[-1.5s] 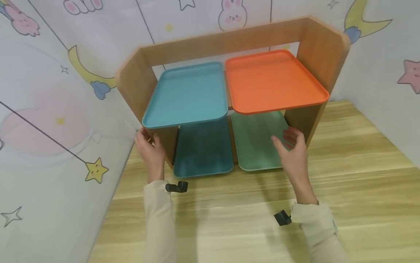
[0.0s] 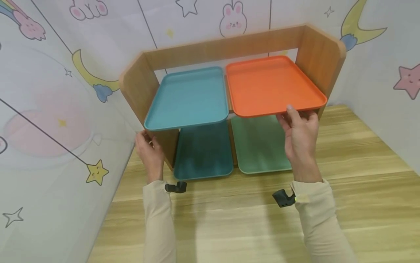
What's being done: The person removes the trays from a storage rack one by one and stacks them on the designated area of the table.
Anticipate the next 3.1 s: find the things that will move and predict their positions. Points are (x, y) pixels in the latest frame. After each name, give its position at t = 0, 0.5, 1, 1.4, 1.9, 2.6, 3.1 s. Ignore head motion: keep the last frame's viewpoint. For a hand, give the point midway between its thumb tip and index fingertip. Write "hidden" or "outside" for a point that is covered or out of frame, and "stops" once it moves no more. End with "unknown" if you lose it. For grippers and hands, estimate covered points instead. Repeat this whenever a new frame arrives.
orange tray: (272, 85) (272, 87) (273, 89) (275, 90) (278, 93) (280, 96) (285, 98)
right hand: (289, 103) (288, 104) (289, 107) (293, 109) (297, 115) (306, 120) (319, 125)

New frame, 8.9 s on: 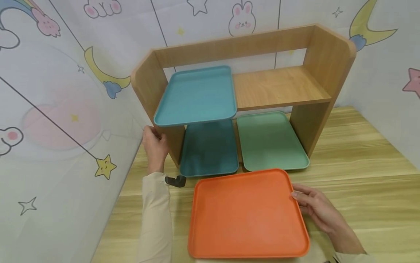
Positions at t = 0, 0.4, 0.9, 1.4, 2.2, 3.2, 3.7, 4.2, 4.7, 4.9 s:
right hand: (286, 189) (283, 193) (281, 194) (281, 197) (282, 190) (280, 143) (261, 128) (239, 117) (230, 113) (229, 111)

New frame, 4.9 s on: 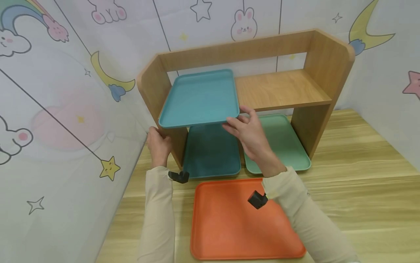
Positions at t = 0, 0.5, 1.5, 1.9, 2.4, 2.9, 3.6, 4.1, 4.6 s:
light blue tray: (202, 98) (202, 98) (206, 103) (212, 105) (220, 111) (233, 120) (242, 140) (242, 159) (251, 178)
right hand: (232, 113) (231, 111) (243, 116) (254, 118) (267, 123) (289, 129) (308, 138) (311, 146) (316, 154)

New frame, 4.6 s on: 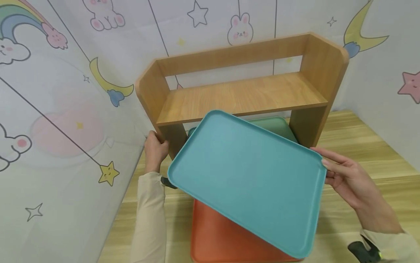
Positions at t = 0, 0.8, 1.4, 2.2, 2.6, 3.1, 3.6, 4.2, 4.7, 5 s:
light blue tray: (249, 180) (260, 202) (254, 214) (247, 220) (246, 222) (244, 220) (244, 220) (245, 220) stops
right hand: (314, 155) (312, 167) (295, 172) (280, 178) (276, 179) (275, 180) (274, 178) stops

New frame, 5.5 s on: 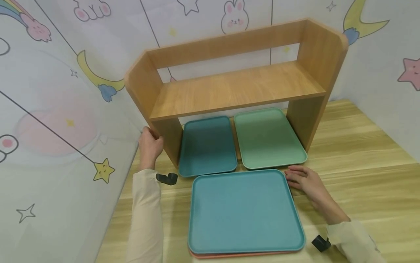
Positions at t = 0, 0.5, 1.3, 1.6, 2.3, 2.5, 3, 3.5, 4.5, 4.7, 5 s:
light green tray: (268, 139) (268, 139) (268, 138) (268, 137) (269, 137) (269, 137) (269, 136) (269, 137) (262, 142) (260, 145) (257, 148)
right hand: (284, 169) (300, 162) (297, 156) (297, 154) (298, 155) (298, 155) (299, 154) (300, 154) (300, 150) stops

